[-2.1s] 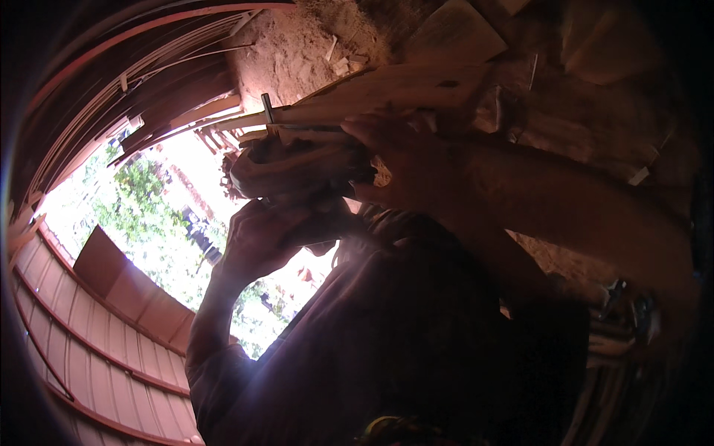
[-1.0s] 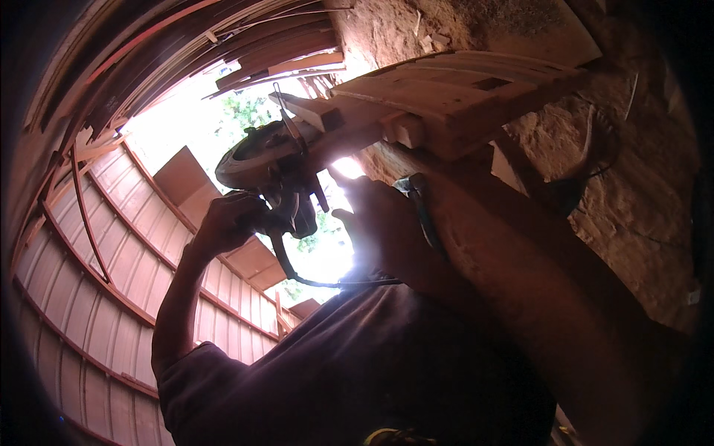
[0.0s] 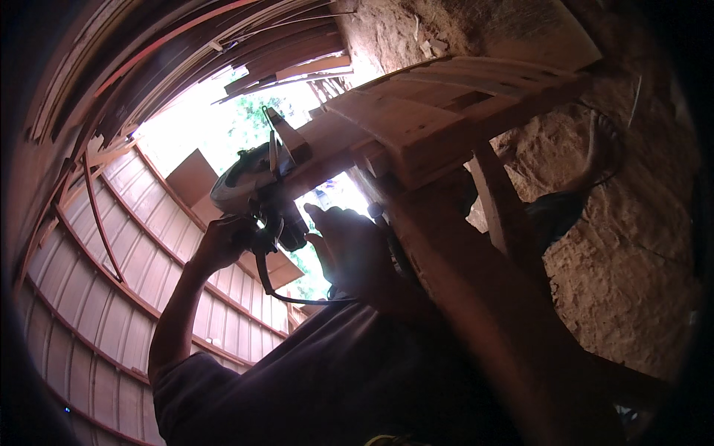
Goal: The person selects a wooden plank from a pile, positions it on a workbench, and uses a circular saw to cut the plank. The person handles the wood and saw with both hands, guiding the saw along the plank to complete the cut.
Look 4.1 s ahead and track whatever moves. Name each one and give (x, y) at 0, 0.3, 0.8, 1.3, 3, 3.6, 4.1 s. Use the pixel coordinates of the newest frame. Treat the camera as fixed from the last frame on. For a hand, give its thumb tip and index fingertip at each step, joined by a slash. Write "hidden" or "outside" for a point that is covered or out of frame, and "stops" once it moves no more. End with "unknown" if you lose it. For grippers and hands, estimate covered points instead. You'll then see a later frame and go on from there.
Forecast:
teal circular saw with guide fence: (262, 195) (269, 193) (284, 190) (294, 181) (281, 190) (295, 192) (299, 192)
left hand: (253, 235)/(252, 227) (259, 232)/(261, 225) (275, 221)/(289, 214) (287, 223)/(298, 208) (258, 227)/(263, 192) (291, 198)/(307, 170) (301, 193)/(321, 155)
right hand: (312, 242)/(307, 206) (335, 226)/(328, 204) (319, 210)/(308, 164) (336, 184)/(309, 137) (344, 187)/(313, 137) (344, 181)/(329, 112) (350, 175)/(320, 107)

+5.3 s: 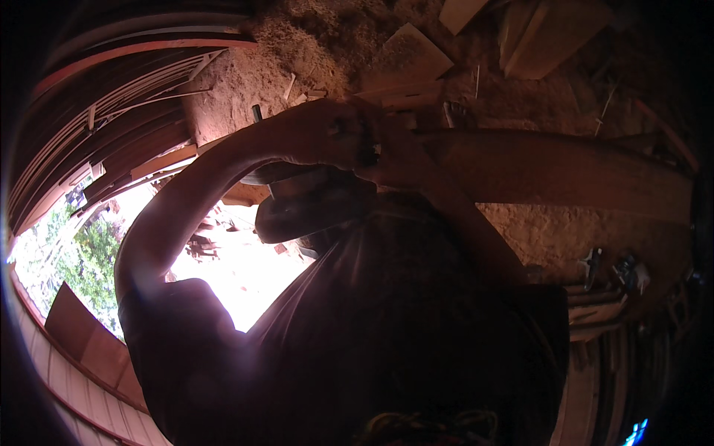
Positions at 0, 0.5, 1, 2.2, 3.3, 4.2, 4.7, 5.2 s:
left hand: (349, 170)/(359, 132) (348, 166)/(355, 141) (347, 164)/(355, 141) (363, 163)/(355, 145) (362, 167)/(357, 134) (359, 158)/(364, 134) (359, 154)/(363, 137) (358, 151)/(360, 120)
right hand: (354, 170)/(350, 97) (385, 161)/(370, 130) (371, 140)/(376, 133) (377, 155)/(371, 131) (370, 140)/(376, 140) (390, 149)/(371, 126) (381, 156)/(373, 134) (446, 195)/(459, 183)

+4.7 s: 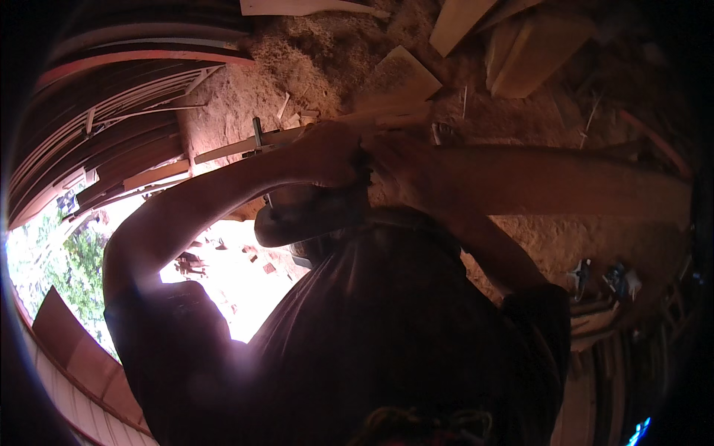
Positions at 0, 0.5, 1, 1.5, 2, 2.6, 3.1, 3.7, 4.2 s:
teal circular saw with guide fence: (310, 203) (315, 197) (311, 196) (316, 196) (308, 199) (298, 196) (382, 209) (519, 288) (540, 264)
hammer with dark handle: hidden (424, 201) (424, 201) (424, 201) (424, 201) (424, 201) (424, 201) (444, 204) (393, 203)
left hand: (353, 169)/(357, 153) (352, 166)/(354, 137) (345, 173)/(360, 123) (359, 173)/(361, 130) (377, 162)/(374, 119) (264, 264)/(263, 251) (356, 223)/(355, 217) (447, 197)/(459, 182) (377, 176)/(367, 160)
right hand: (374, 171)/(367, 150) (435, 210)/(447, 199) (443, 231)/(448, 216) (432, 211)/(436, 187) (329, 227)/(315, 193) (305, 225)/(301, 200) (393, 227)/(398, 208) (530, 307)/(537, 300) (550, 287)/(558, 277)

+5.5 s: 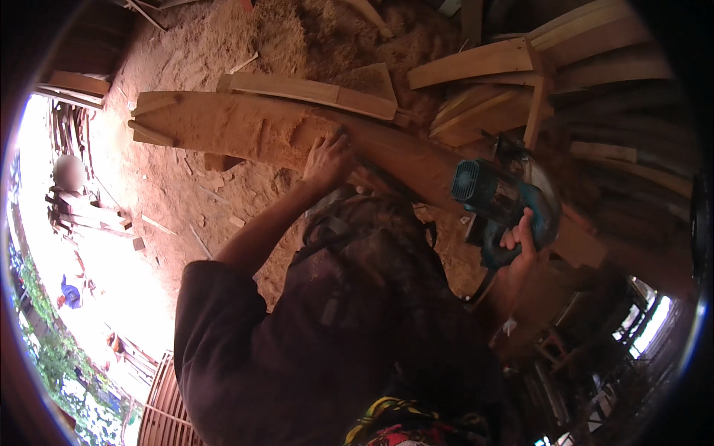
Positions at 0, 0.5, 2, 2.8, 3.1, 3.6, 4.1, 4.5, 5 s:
teal circular saw with guide fence: (508, 203) (499, 198) (484, 165) (433, 197) (435, 190) (427, 164) (418, 166) (412, 168) (402, 166)
hammer with dark handle: (379, 174) (370, 161) (370, 161) (370, 161) (370, 161) hidden hidden hidden hidden
left hand: (354, 166)/(356, 149) (331, 129)/(315, 90) (390, 119)/(397, 85) (500, 166)/(489, 155) (488, 144)/(480, 122) (379, 103)/(350, 113) (358, 102)/(332, 122) (352, 99)/(332, 121) (338, 101)/(323, 122)
right hand: (525, 217)/(528, 210) (520, 212)/(522, 205) (486, 206)/(486, 186) (442, 232)/(434, 195) (439, 232)/(430, 197) (444, 237)/(429, 202) (441, 245)/(423, 209) (432, 243)/(419, 211) (423, 240)/(412, 209)

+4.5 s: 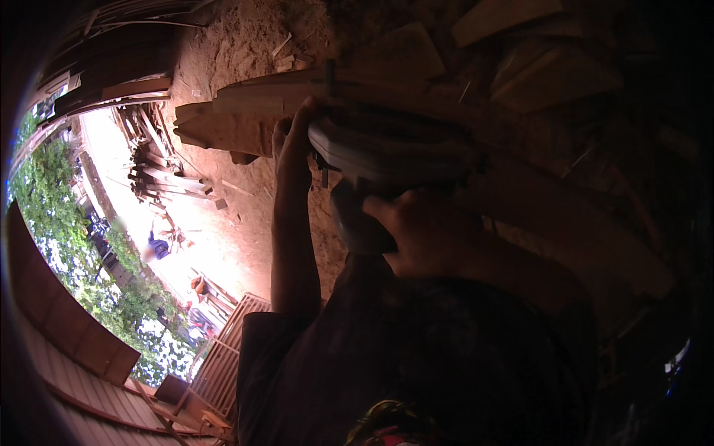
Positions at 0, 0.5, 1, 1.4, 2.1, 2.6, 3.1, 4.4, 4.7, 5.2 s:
teal circular saw with guide fence: (382, 162) (373, 159) (374, 157) (375, 157) (370, 156) (367, 157) (364, 156) (358, 157) stops
left hand: (305, 98)/(311, 115) (297, 101)/(306, 115) (297, 100)/(312, 111) (297, 99)/(315, 110) (294, 101)/(307, 108) (291, 101)/(299, 113) (288, 101)/(299, 113) (280, 105)/(295, 112) stops
right hand: (387, 252)/(375, 214) (376, 247)/(368, 212) (372, 247)/(367, 212) (373, 248)/(368, 213) (376, 245)/(365, 210) (372, 242)/(362, 209) (372, 239)/(361, 210) (362, 238)/(354, 208) stops

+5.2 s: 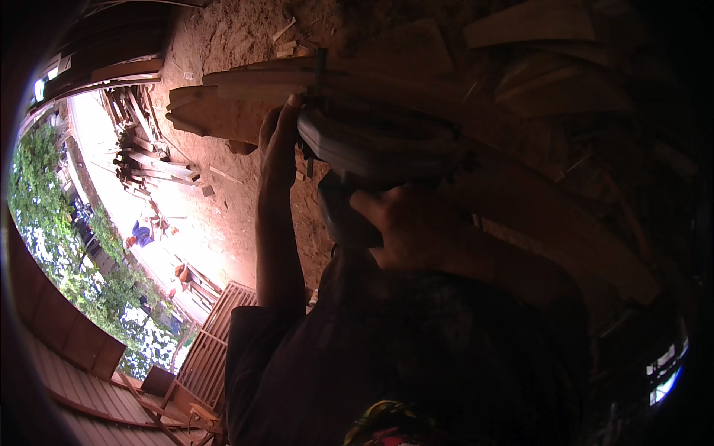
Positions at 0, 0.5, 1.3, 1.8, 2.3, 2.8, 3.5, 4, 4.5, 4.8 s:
teal circular saw with guide fence: (373, 158) (369, 157) (363, 157) (359, 155) (355, 154) (350, 153) (345, 151) (342, 148) stops
left hand: (289, 96)/(301, 106) (284, 99)/(299, 105) (278, 100)/(295, 108) (275, 99)/(291, 105) (272, 99)/(284, 105) (270, 98)/(282, 107) (266, 98)/(278, 109) stops
right hand: (377, 241)/(369, 213) (372, 242)/(364, 211) (364, 244)/(357, 208) (360, 242)/(352, 207) (353, 239)/(346, 206) (346, 238)/(341, 207) (347, 240)/(336, 203) (341, 237)/(331, 201) (340, 231)/(330, 201) (338, 232)/(327, 199)

